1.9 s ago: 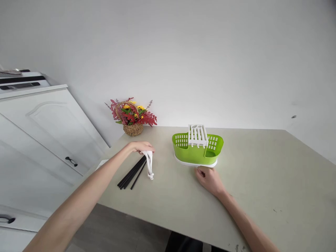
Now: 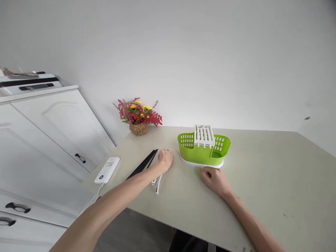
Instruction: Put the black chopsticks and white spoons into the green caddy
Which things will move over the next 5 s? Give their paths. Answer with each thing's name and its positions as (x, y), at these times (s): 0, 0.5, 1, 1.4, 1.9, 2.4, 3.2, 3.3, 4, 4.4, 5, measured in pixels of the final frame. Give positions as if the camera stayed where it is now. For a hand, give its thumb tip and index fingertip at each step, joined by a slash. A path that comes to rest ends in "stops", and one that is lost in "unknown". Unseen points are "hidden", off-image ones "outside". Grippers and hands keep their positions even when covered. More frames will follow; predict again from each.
green utensil caddy: (203, 151) (203, 151) (207, 148) (183, 138) (166, 136) (163, 135) stops
bunch of white spoons: (158, 181) (162, 169) stops
black chopsticks: (144, 165) (144, 165) (144, 165) (144, 165) (144, 165) (144, 165) (139, 169) (140, 169) (141, 164) (142, 162) (159, 164)
left hand: (171, 164)/(170, 162) (175, 127)/(174, 128) (215, 146)/(213, 131) (184, 132)/(186, 121) (164, 129)/(165, 120) (145, 143)/(144, 138) (135, 179)/(133, 174) (134, 178)/(133, 175) unknown
right hand: (202, 170)/(212, 176) (201, 169)/(211, 177) (202, 169)/(210, 177) (201, 168)/(211, 176) (201, 169)/(211, 175) (206, 176)/(215, 185) (217, 199)/(229, 212) (217, 200)/(229, 212) (218, 199)/(230, 212) stops

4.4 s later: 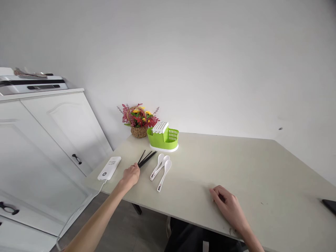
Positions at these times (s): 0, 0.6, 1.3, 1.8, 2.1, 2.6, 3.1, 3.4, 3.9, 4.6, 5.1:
bunch of white spoons: (162, 169) (162, 169) (162, 169) (162, 169) (162, 169) (164, 164) (164, 166) (164, 166) (166, 167) (170, 165) (209, 173)
black chopsticks: (144, 161) (161, 161) (189, 171) (193, 169) (190, 176) stops
left hand: (136, 175)/(137, 170) (158, 172)/(157, 176) (184, 181)/(184, 174) (189, 179)/(188, 180) (193, 178)/(187, 173) (171, 173)/(161, 163) (166, 173)/(160, 165) (164, 172)/(160, 167) (161, 175)/(162, 170) (165, 173)/(166, 170) (204, 180)/(206, 179)
right hand: (211, 190)/(221, 202) (213, 189)/(221, 202) (213, 187)/(222, 200) (211, 189)/(219, 200) (211, 190)/(218, 200) (210, 193)/(216, 202) (209, 194)/(217, 204) (209, 195)/(218, 205) (209, 196)/(217, 207) (210, 193)/(218, 205) (217, 178)/(218, 171)

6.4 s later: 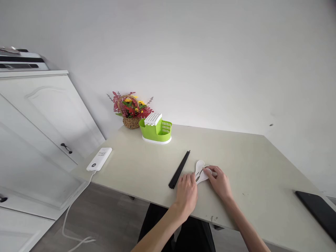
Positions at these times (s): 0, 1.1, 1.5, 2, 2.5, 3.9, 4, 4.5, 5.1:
green utensil caddy: (155, 130) (155, 130) (155, 130) (159, 132) (196, 136) (202, 142) stops
bunch of white spoons: (201, 174) (200, 173) (195, 177) stops
left hand: (191, 187)/(196, 176) (195, 178)/(193, 172) (155, 127)/(153, 121) (160, 126)/(158, 119) (203, 133)/(201, 125) (180, 177)/(177, 170) (179, 178)/(177, 170) (176, 177)/(176, 171) (175, 177)/(176, 171)
right hand: (205, 169)/(204, 170) (208, 168)/(206, 169) (218, 173)/(219, 170) (227, 182)/(228, 180) (226, 183)/(227, 182) stops

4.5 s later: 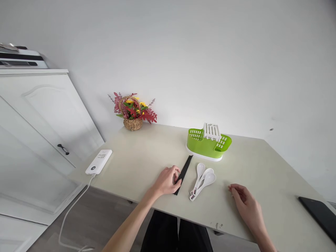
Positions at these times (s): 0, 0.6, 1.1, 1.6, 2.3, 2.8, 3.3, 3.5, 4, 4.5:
pair of black chopsticks: hidden hidden (181, 169) (179, 166) (173, 168) (191, 171) (173, 161) (169, 164) (166, 165) (166, 166)
left hand: (180, 181)/(180, 175) (179, 181)/(180, 175) (179, 177)/(177, 172) (177, 176)/(175, 170) (173, 174)/(170, 171) (190, 183)/(186, 177) (172, 174)/(170, 179) (169, 175)/(169, 179) (167, 177)/(166, 182) (167, 178)/(166, 183)
right hand: (233, 190)/(231, 188) (233, 190)/(231, 188) (232, 190)/(231, 188) (232, 190)/(231, 188) (228, 185)/(226, 183) (190, 161)/(189, 170) (170, 163)/(170, 169) (165, 161)/(166, 166) (163, 160)/(165, 167) (164, 155)/(167, 160)

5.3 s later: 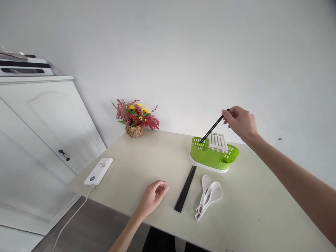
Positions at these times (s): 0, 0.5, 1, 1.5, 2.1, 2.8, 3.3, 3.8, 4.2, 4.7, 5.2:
pair of black chopsticks: (214, 127) (205, 138) stops
pair of black chopsticks: hidden hidden hidden hidden hidden (185, 182) (182, 179) (183, 175) (185, 171) (180, 172) (178, 172)
left hand: (168, 189)/(169, 189) (167, 187)/(168, 189) (167, 187)/(168, 191) (183, 198)/(174, 196) (183, 195)/(178, 196) (176, 192)/(172, 193) (176, 188)/(175, 188) unknown
right hand: (222, 110)/(225, 118) (207, 125)/(209, 129) (212, 127)/(215, 126) (220, 167)/(224, 174) (223, 176)/(228, 184) (229, 190)/(235, 199) (222, 189)/(229, 198) (218, 190)/(225, 199) (197, 172)/(197, 165) (180, 165)/(188, 172) (178, 165)/(186, 172)

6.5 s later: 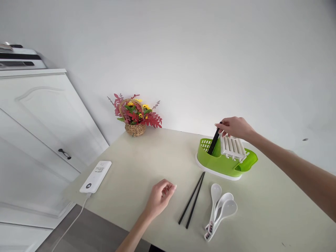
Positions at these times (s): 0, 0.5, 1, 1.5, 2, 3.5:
black chopsticks: (192, 200) (192, 200) (196, 192) (195, 185) (214, 207) (194, 197)
left hand: (175, 187)/(175, 193) (176, 188)/(173, 197) (194, 209)/(190, 204) (191, 200)/(186, 206) (218, 234)/(215, 232) (191, 211)/(190, 200)
right hand: (216, 125)/(221, 132) (228, 119)/(227, 118) (256, 221)/(252, 223) (274, 244)/(264, 242) (229, 220)/(218, 209) (193, 204)/(198, 213)

